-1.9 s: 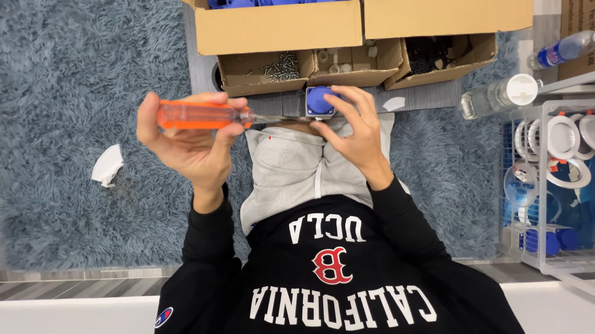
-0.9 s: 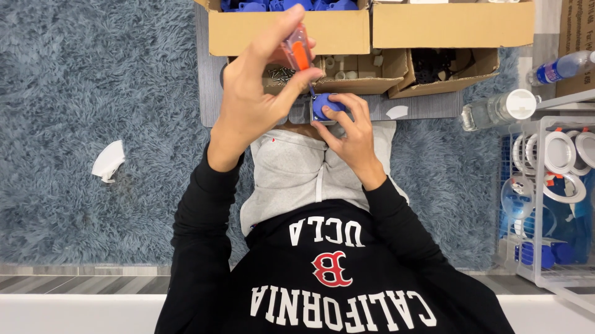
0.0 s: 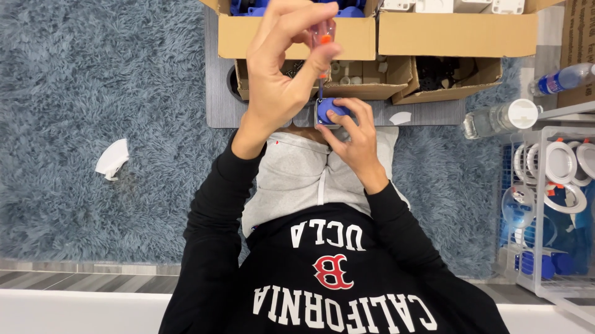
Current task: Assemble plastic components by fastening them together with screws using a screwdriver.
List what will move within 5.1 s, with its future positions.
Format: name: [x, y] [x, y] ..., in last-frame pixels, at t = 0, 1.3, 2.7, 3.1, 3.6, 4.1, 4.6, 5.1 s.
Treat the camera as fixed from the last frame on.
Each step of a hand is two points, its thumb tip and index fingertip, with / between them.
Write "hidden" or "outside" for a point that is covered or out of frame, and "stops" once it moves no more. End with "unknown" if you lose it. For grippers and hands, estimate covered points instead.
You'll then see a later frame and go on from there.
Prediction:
orange-handled screwdriver: [323, 60] [324, 55] [321, 57] [323, 55] [326, 57] [325, 51] [331, 48] [334, 53]
left hand: [336, 40]/[332, 11] [347, 44]/[338, 3] [312, 29]/outside [317, 30]/outside [324, 34]/[344, 1] [333, 43]/[340, 0] [331, 37]/[343, 3] [353, 51]/[348, 4]

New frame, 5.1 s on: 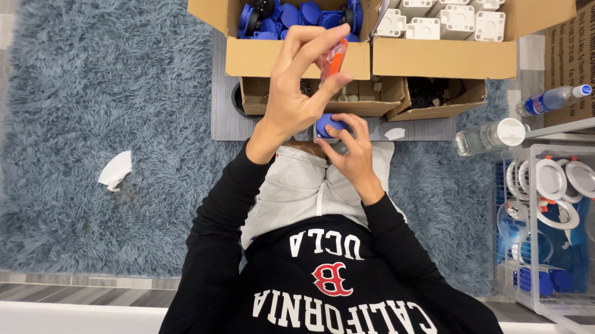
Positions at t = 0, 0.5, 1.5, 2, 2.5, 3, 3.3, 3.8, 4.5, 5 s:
orange-handled screwdriver: [331, 74] [330, 70] [327, 75] [325, 73] [319, 75] [341, 215] [333, 202] [323, 191] stops
white socket box with blue lid: [329, 127] [329, 127] [328, 126] [329, 126] [328, 127] [327, 128] [328, 129] [324, 145] [328, 150] [327, 153]
left hand: [348, 73]/[344, 33] [341, 68]/[344, 32] [326, 60]/[343, 30] [345, 74]/[338, 25] [314, 67]/[317, 25] [358, 226]/[375, 215] [358, 213]/[365, 201] [301, 144]/[318, 137] [329, 174]/[319, 124] [314, 158]/[324, 128]
right hand: [317, 138]/[329, 132] [317, 137]/[328, 132] [317, 137]/[328, 132] [317, 137]/[328, 132] [317, 138]/[328, 132] [333, 140]/[345, 121] [321, 142]/[336, 116] [326, 157]/[339, 140] [334, 161]/[344, 127] [328, 169]/[339, 140]

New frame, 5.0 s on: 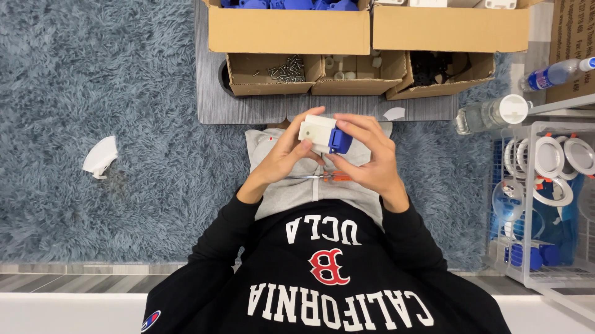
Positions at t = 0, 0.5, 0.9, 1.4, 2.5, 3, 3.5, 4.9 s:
white socket box with blue lid: [324, 135] [325, 132] [332, 132] [327, 134] [329, 134] [323, 138] [329, 136] [400, 140]
left hand: [310, 141]/[321, 108] [322, 163]/[313, 112] [328, 160]/[312, 100] [306, 133]/[313, 103] [325, 159]/[318, 111] [298, 128]/[320, 114] [324, 166]/[321, 118] [314, 165]/[315, 149]
right hand: [326, 153]/[338, 122] [337, 156]/[345, 105] [334, 150]/[345, 108] [326, 157]/[340, 118] [337, 145]/[342, 108] [325, 157]/[333, 125] [352, 142]/[343, 105] [374, 150]/[384, 121]

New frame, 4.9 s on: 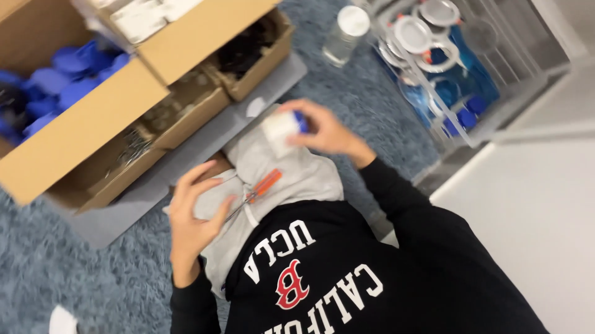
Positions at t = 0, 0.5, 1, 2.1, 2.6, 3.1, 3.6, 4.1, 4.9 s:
white socket box with blue lid: [285, 130] [435, 118] [529, 111] [473, 156] stops
blue and black socket insert: hidden hidden hidden hidden hidden [55, 50] [187, 153] [205, 140] [207, 131]
left hand: [231, 193]/[220, 180] [201, 170]/[195, 161] [202, 170]/[197, 162] unknown

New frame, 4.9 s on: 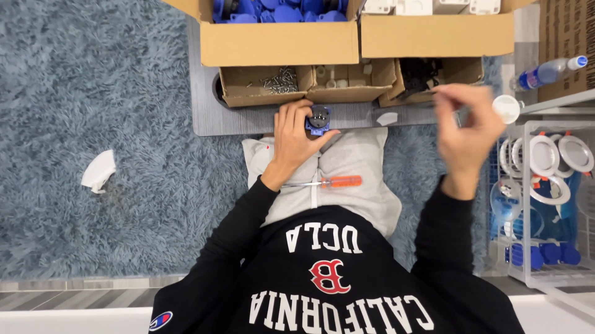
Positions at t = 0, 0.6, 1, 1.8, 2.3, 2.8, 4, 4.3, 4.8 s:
blue and black socket insert: [318, 121] [321, 119] [322, 121] [323, 121] [324, 124] [322, 124] [325, 126] [326, 126] [330, 127]
black rubber gasket: [426, 92] [332, 118] [330, 118] [324, 119] [324, 121] [322, 123] [325, 127] [327, 126] [331, 128]
left hand: [340, 131]/[310, 116] [319, 127]/[313, 108] [316, 119]/[319, 114] [313, 118]/[318, 118] [314, 125]/[317, 123] [313, 131]/[316, 129] [327, 143]/[316, 112] [328, 142]/[318, 112] [333, 142]/[320, 112]
right hand: [439, 91]/[437, 90] [350, 118]/[349, 110] [340, 120]/[341, 110] [335, 124]/[334, 120] [332, 127]/[332, 123] [334, 129]/[330, 128] [336, 116]/[334, 112] [338, 115]/[338, 113] [342, 115]/[342, 115]

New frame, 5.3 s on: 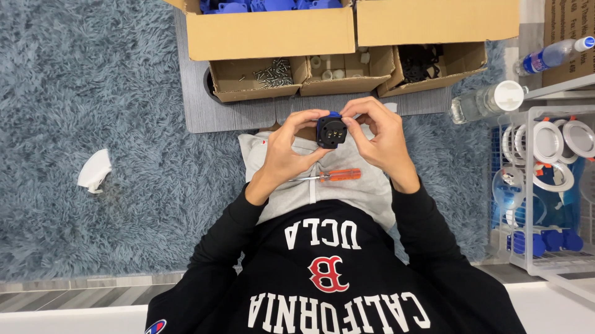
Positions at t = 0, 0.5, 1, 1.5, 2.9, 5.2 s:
blue and black socket insert: [331, 130] [330, 131] [331, 131] [333, 128] [332, 134] [311, 132]
black rubber gasket: [331, 131] [330, 132] [331, 132] [332, 129] [332, 134] [312, 131]
left hand: [336, 146]/[320, 114] [335, 146]/[319, 114] [335, 147]/[321, 115] [336, 145]/[319, 112] [337, 154]/[313, 116] [317, 150]/[302, 114]
right hand: [344, 117]/[343, 117] [344, 117]/[341, 117] [345, 117]/[342, 117] [346, 113]/[346, 116] [332, 156]/[337, 151] outside

